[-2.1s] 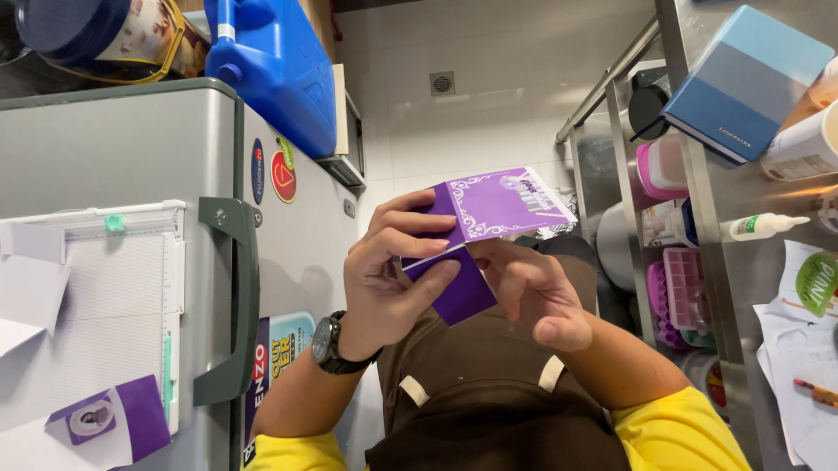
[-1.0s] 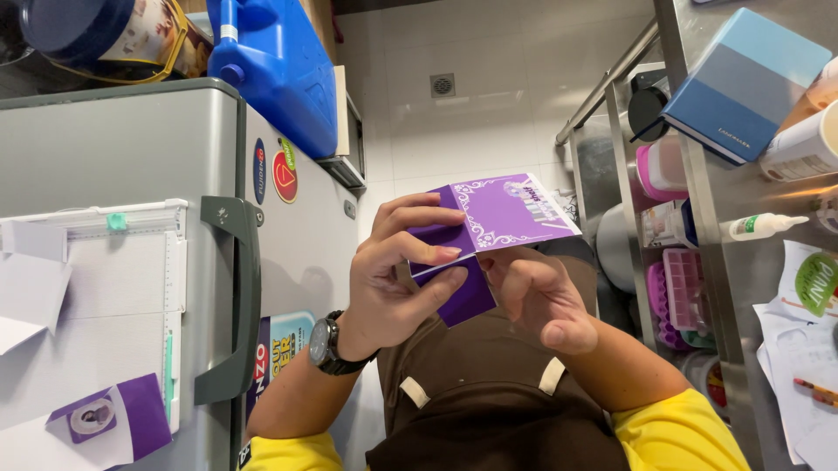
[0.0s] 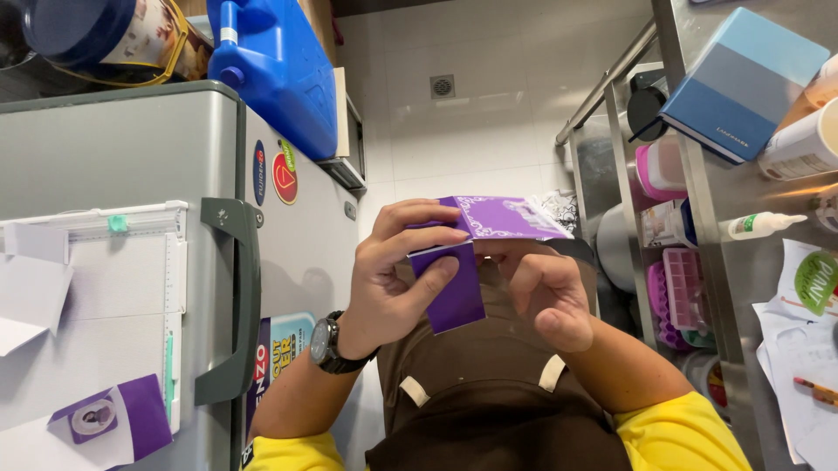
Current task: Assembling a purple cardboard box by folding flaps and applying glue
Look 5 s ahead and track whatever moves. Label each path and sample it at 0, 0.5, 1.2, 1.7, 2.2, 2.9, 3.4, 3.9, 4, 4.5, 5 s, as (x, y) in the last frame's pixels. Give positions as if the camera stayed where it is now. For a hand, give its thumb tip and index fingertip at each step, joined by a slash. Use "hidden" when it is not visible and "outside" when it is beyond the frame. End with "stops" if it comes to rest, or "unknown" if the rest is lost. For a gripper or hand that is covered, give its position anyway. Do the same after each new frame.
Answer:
purple cardboard box: (469, 249) (476, 239) (477, 238) (436, 244) (420, 240) (446, 241) (469, 252) (473, 257) (474, 259) (476, 266) (476, 269)
left hand: (457, 261)/(464, 236) (460, 264)/(464, 236) (451, 262)/(461, 234) (394, 213)/(407, 193) (380, 217)/(387, 195) (419, 251)/(426, 229) (449, 273)/(455, 246) (454, 282)/(460, 255) (454, 284)/(462, 255) (452, 290)/(466, 260) (449, 300)/(464, 273)
right hand: (539, 332)/(513, 316) (555, 330)/(515, 312) (555, 330)/(516, 310) (505, 301)/(493, 284) (455, 284)/(467, 257) (483, 318)/(454, 241) (498, 322)/(462, 249) (507, 326)/(466, 257) (505, 326)/(465, 257) (527, 331)/(476, 260) (523, 347)/(468, 276)

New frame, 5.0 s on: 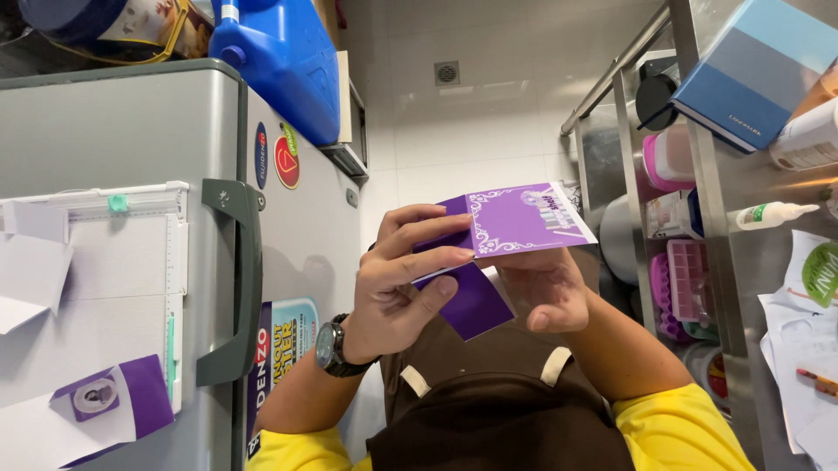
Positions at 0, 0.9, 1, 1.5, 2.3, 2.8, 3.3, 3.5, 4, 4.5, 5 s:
purple cardboard box: (482, 251) (482, 249) (481, 247) (483, 247) (480, 238) (482, 234) (488, 243) (489, 246) (500, 268) (502, 265) (499, 261)
left hand: (454, 281)/(470, 254) (459, 287)/(470, 255) (458, 286)/(468, 256) (460, 285)/(473, 260) (464, 283)/(475, 255) (481, 298)/(481, 253) (490, 336)/(484, 251) (479, 327)/(482, 256) (481, 349)/(486, 267) (490, 344)/(490, 258) (493, 346)/(488, 261)
right hand: (528, 331)/(473, 259) (545, 333)/(474, 260) (542, 331)/(472, 258) (544, 337)/(471, 264) (550, 326)/(480, 257) (540, 326)/(489, 258) (522, 305)/(483, 256) (510, 302)/(478, 253) (508, 286)/(478, 277) (502, 289)/(481, 271) (521, 278)/(486, 262)

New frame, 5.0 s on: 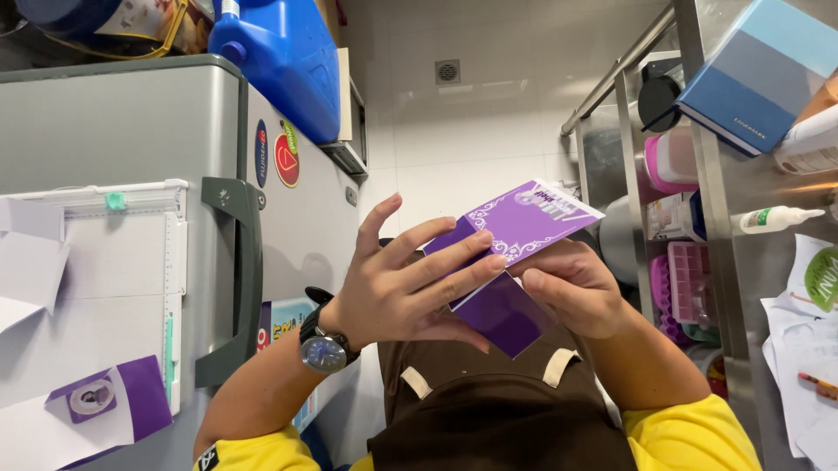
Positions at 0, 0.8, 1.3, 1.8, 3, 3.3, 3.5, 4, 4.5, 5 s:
purple cardboard box: (508, 262) (508, 263) (515, 267) (511, 264) (519, 262) (523, 261) (523, 260) (523, 253) (511, 244) (513, 244)
left hand: (501, 348)/(497, 262) (500, 340)/(499, 267) (501, 341)/(505, 275) (505, 351)/(505, 282) (499, 335)/(516, 303) (500, 333)/(517, 301) (498, 324)/(518, 299) (496, 303)/(519, 292) (491, 314)/(514, 282) (501, 324)/(514, 276)
right hand: (530, 280)/(494, 263) (542, 339)/(505, 279) (553, 361)/(490, 288) (558, 373)/(489, 283) (519, 321)/(513, 332) (523, 319)/(517, 329) (523, 317)/(511, 323) (522, 310)/(505, 303) (516, 299)/(495, 291) (517, 297)/(501, 289)

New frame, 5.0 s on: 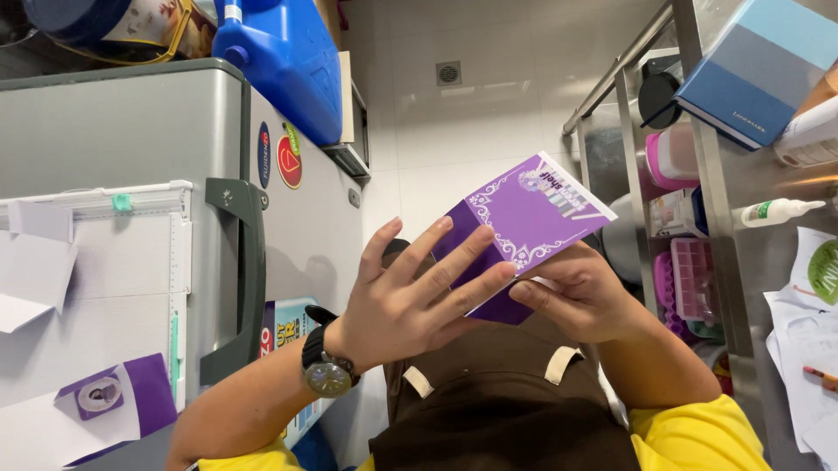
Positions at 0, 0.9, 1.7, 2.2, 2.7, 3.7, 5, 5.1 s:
purple cardboard box: (508, 235) (464, 218) (426, 253) (452, 271) (473, 285) (435, 312) (492, 295) (496, 302)
left hand: (497, 316)/(509, 266) (459, 296)/(367, 178) (434, 327)/(438, 350) (417, 333)/(454, 354) (422, 301)/(453, 368) (372, 332)/(369, 359) (507, 295)/(500, 225) (510, 297)/(504, 229)
right hand: (513, 288)/(498, 281) (463, 284)/(449, 275) (556, 196)/(539, 182) (556, 204)/(543, 197) (555, 207)/(548, 204) (498, 290)/(467, 266) (528, 257)/(511, 239) (525, 258)/(506, 251)

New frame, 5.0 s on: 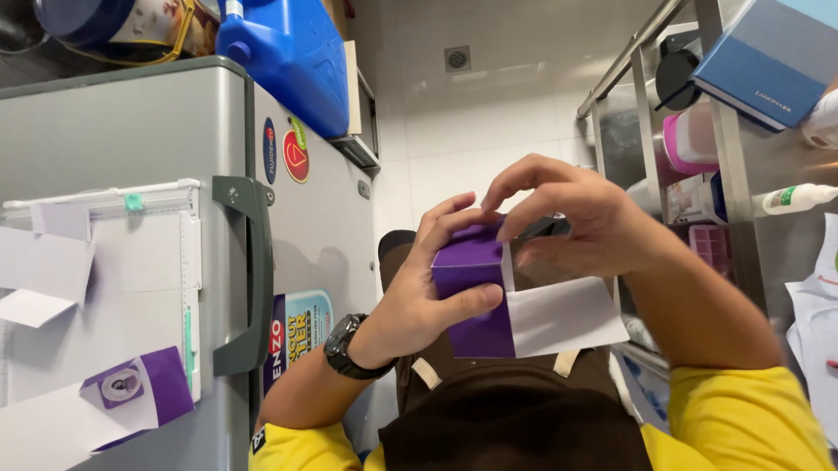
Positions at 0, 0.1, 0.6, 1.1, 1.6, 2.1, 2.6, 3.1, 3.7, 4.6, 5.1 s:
purple cardboard box: (484, 294) (488, 301) (491, 302) (513, 291) (556, 269) (611, 266) (642, 300) (629, 311) (632, 294) (625, 284) (622, 282)
white glue bottle: (797, 198) (797, 198) (797, 198) (797, 198) (810, 198) outside (748, 308) (712, 299) (707, 295) (692, 282) (691, 281)
left hand: (500, 294)/(493, 222) (501, 297)/(497, 226) (499, 299)/(493, 228) (490, 251)/(518, 209) (523, 253)/(542, 233) (572, 276)/(584, 243) (621, 324)/(628, 287) (609, 329)/(614, 289) (615, 305)/(604, 267) stops
right hand: (521, 255)/(503, 237) (517, 257)/(497, 250) (503, 260)/(491, 253) outside (782, 194)/(834, 185) outside (736, 327)/(752, 294) (710, 321)/(717, 293) (693, 319)/(713, 285) (680, 305)/(701, 272) (680, 303)/(703, 271)

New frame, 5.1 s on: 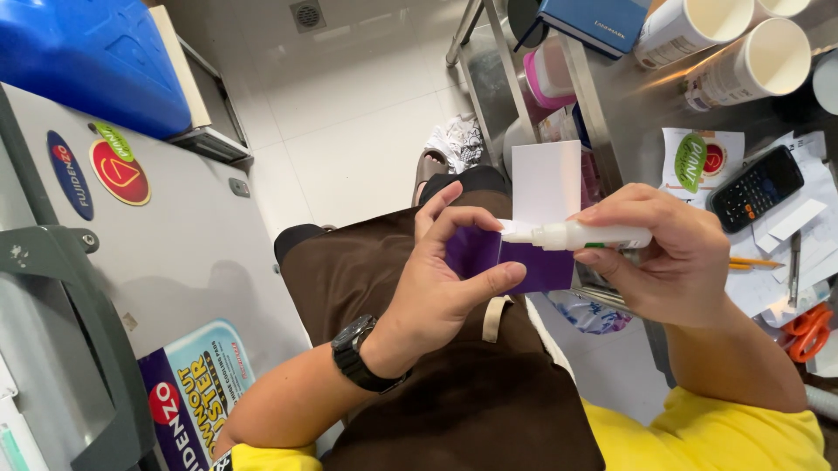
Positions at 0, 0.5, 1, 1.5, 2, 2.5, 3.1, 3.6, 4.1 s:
right hand: (577, 257)/(590, 220) (578, 254)/(589, 218) (578, 251)/(590, 214) (580, 248)/(591, 215) (582, 250)/(591, 215) (582, 250)/(591, 214) (578, 247)/(589, 212) (578, 243)/(587, 204) (587, 248)/(590, 202)

